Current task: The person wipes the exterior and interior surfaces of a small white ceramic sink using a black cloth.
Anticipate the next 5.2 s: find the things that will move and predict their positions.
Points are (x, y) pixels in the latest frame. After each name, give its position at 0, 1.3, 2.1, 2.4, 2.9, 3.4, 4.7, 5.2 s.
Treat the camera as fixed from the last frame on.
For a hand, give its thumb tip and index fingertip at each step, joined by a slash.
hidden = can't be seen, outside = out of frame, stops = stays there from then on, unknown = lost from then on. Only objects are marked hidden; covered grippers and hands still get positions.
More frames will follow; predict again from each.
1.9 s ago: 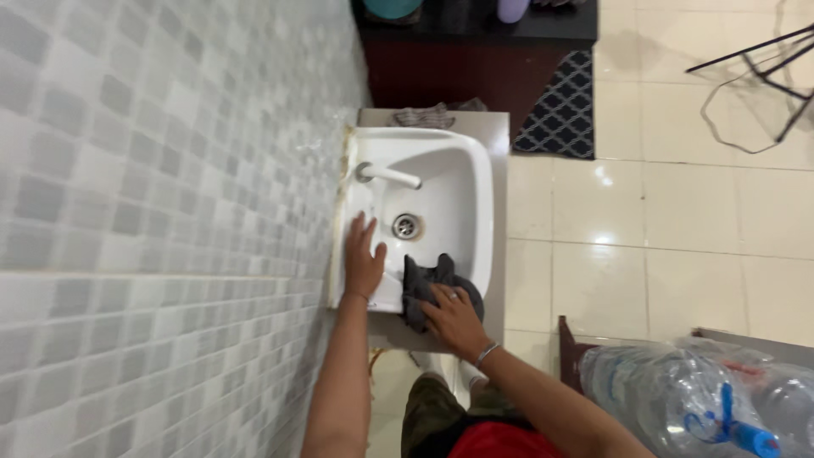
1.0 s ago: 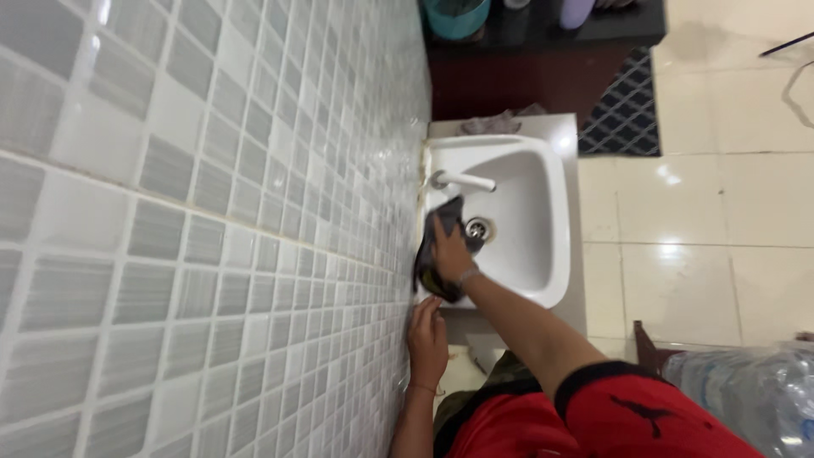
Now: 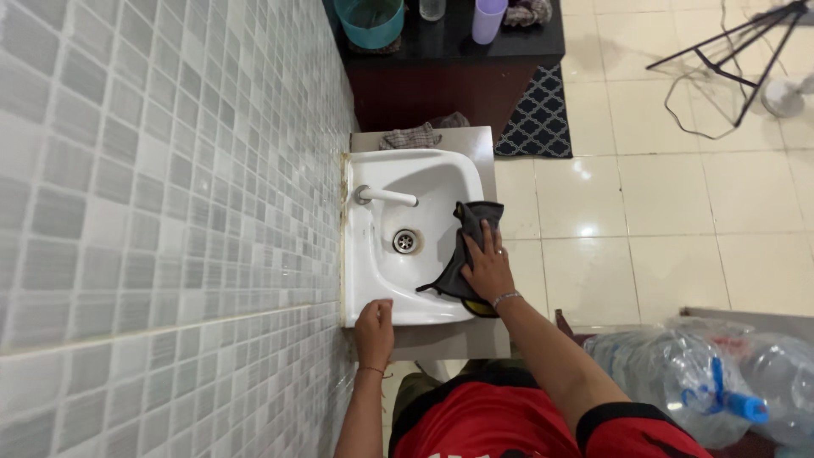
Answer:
black cloth with yellow underside: (468, 257) (476, 216) (476, 203) (464, 156) (463, 156) (475, 251) (459, 148) (459, 150)
left hand: (385, 302)/(390, 303) (385, 251)/(388, 271) (399, 248)/(379, 235) (403, 243)/(378, 226) (401, 240)/(374, 226) (401, 239)/(376, 225) (399, 251)/(395, 259) (397, 248)/(395, 257)
right hand: (465, 268)/(467, 235) (469, 227)/(474, 190) (467, 211)/(475, 169) (457, 162)/(462, 123) (460, 164)/(461, 125) (468, 260)/(478, 227) (455, 158)/(456, 122) (457, 160)/(458, 122)

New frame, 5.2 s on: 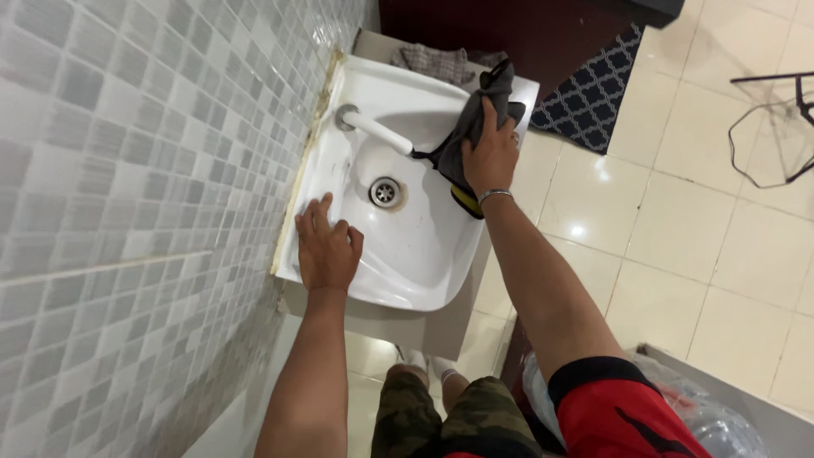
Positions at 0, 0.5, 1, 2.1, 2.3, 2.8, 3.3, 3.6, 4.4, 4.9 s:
black cloth with yellow underside: (473, 134) (462, 220) (428, 280) (478, 142) (480, 128) (461, 198) (401, 277) (374, 294) (323, 224) (320, 216)
left hand: (348, 226)/(343, 235) (343, 229)/(337, 234) (336, 230)/(331, 230) (350, 228)/(344, 220) (353, 227)/(348, 220) (341, 223)/(340, 211) (345, 327)/(340, 291) (312, 372)/(318, 352) (289, 307)/(296, 291) (296, 310)/(295, 292)
right hand: (466, 145)/(487, 99) (444, 230)/(472, 189) (419, 290)/(444, 264) (470, 145)/(498, 100) (470, 137)/(488, 89) (450, 214)/(451, 198) (400, 285)/(403, 275) (367, 306)/(367, 282) (311, 212)/(325, 172) (307, 219)/(324, 174)

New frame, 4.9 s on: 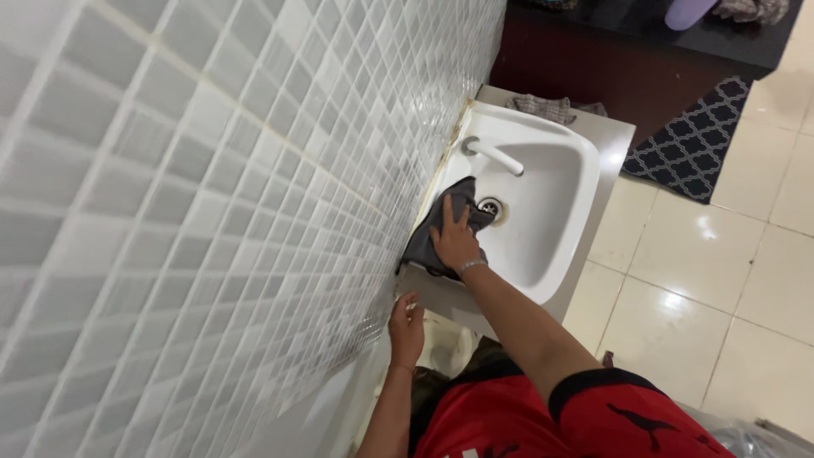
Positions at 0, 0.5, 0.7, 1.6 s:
black cloth with yellow underside: (443, 229) (480, 295) (478, 340) (511, 387)
left hand: (419, 305)/(417, 291) (457, 316)/(456, 305) (462, 332)/(462, 318) (520, 367)/(521, 352)
right hand: (432, 231)/(448, 195) (461, 329)/(474, 298) (496, 346)/(509, 326) (508, 386)/(517, 378)

